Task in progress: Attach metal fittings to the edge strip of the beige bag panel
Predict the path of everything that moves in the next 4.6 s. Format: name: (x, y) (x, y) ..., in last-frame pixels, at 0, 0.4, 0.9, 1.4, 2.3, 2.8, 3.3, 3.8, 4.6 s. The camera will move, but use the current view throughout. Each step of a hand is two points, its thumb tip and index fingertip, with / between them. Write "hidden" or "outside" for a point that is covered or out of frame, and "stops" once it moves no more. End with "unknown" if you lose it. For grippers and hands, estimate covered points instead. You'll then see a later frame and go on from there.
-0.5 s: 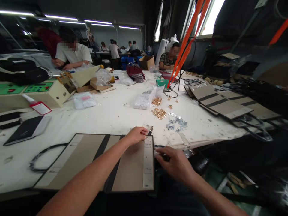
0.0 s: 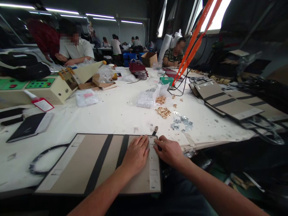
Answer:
beige bag panel with black stripes and handles: (103, 164) (106, 167) (107, 160) (110, 156) (104, 162) (105, 163) (104, 162) (104, 163) (106, 159)
small hand tool with wrapped handle: (160, 148) (157, 151) (169, 138) (178, 127) (169, 143) (161, 154) (159, 157) (162, 158) (182, 123)
square silver backing plate: hidden hidden hidden (173, 126) (161, 147) (154, 157) (154, 160) (151, 157) (151, 157)
right hand: (155, 146)/(154, 141) (153, 148)/(152, 143) (152, 146)/(152, 143) (174, 128)/(173, 126) (162, 148)/(161, 144) (151, 159)/(153, 155) (152, 158)/(153, 156) (156, 157)/(154, 151) (179, 126)/(180, 126)

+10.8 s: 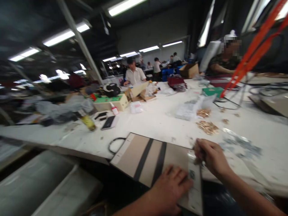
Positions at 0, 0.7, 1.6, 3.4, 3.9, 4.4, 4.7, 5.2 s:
beige bag panel with black stripes and handles: (152, 161) (154, 156) (153, 156) (144, 150) (152, 154) outside (274, 208) (232, 188)
small hand tool with wrapped handle: (200, 158) (203, 159) (198, 159) (191, 181) (171, 165) (199, 138) (210, 128) (185, 138)
square silver backing plate: (192, 175) (192, 175) (192, 175) hidden hidden (217, 110) (188, 163) (183, 170)
narrow silver backing plate: (192, 156) (192, 156) (192, 156) hidden hidden (176, 123) (181, 188) (182, 194)
left hand: (187, 210)/(194, 183) (190, 199)/(197, 174) (187, 200)/(196, 174) (141, 142)/(141, 137) unknown
right hand: (198, 142)/(202, 155) (205, 140)/(208, 154) (203, 143)/(205, 157) (179, 188)/(172, 165) (144, 175)/(158, 125) unknown

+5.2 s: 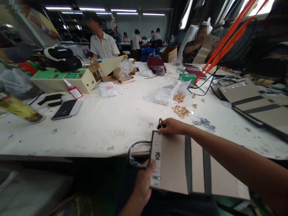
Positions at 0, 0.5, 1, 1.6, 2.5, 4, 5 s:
beige bag panel with black stripes and handles: (197, 166) (198, 162) (197, 163) (199, 168) (184, 151) (192, 148) (198, 163)
small hand tool with wrapped handle: (162, 126) (171, 145) (163, 144) (163, 151) hidden hidden (210, 130)
left hand: (156, 162)/(157, 158) (158, 158)/(159, 157) (158, 157)/(158, 156) (159, 159)/(159, 157) (143, 163)/(134, 148) (160, 157)/(158, 138) (157, 147)/(156, 134)
right hand: (158, 131)/(160, 130) (182, 127)/(181, 138) (155, 137)/(164, 148) (160, 138)/(166, 151) (162, 140)/(163, 144) (164, 151)/(160, 143) (206, 129)/(204, 128)

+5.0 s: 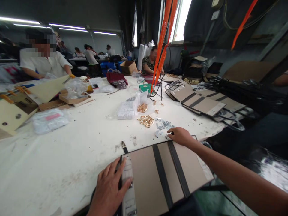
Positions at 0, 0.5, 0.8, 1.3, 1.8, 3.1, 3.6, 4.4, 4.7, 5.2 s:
beige bag panel with black stripes and handles: (170, 173) (171, 174) (170, 177) (169, 181) (168, 183) (169, 178) (170, 177) (170, 178) (172, 181) (171, 181)
small hand tool with wrapped handle: (171, 134) (173, 131) (173, 130) (144, 155) (150, 171) hidden hidden hidden (153, 167) (155, 170)
narrow silver backing plate: hidden (169, 130) (168, 133) (137, 162) (127, 164) (126, 160) (125, 159) (126, 159) (128, 160) (129, 162)
left hand: (128, 177)/(125, 160) (128, 177)/(125, 159) (129, 179)/(125, 160) (130, 182)/(124, 161) (130, 183)/(124, 162) (127, 181)/(124, 161) (127, 180)/(123, 160) (127, 179)/(124, 160) (129, 179)/(125, 160) (130, 178)/(126, 160)
right hand: (169, 135)/(168, 133) (172, 134)/(169, 130) (169, 133)/(170, 134) (139, 161)/(142, 160) (128, 164)/(132, 165) (127, 162)/(133, 160) (128, 162)/(130, 159) (129, 162)/(130, 161) (131, 162)/(132, 165) (133, 162)/(134, 163)

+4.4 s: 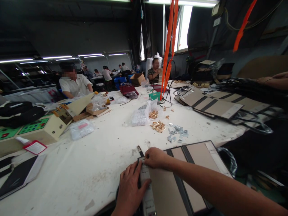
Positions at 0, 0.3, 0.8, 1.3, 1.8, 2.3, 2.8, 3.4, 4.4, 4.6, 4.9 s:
small hand tool with wrapped handle: hidden (169, 168) (171, 171) (167, 165) (162, 158) (157, 150) (145, 153) (150, 163) (149, 162) (149, 161) (150, 159)
narrow silver backing plate: (143, 160) (145, 161) (146, 163) (146, 161) (146, 160) (146, 164) (145, 163) (144, 164) (144, 166) stops
left hand: (145, 179)/(141, 161) (147, 179)/(142, 161) (148, 178)/(143, 161) (140, 162)/(137, 154) (147, 158)/(140, 165) (144, 161)/(141, 166) (144, 162)/(140, 167) (144, 162)/(141, 167) (143, 171)/(141, 167) (144, 172)/(143, 170) (144, 170)/(144, 170)
right hand: (146, 163)/(147, 163) (148, 163)/(149, 166) (150, 162)/(150, 164) (151, 164)/(148, 162) (151, 163)/(147, 161) (155, 129)/(162, 139) (141, 136)/(148, 148) (147, 164)/(145, 164) (150, 165)/(148, 165) stops

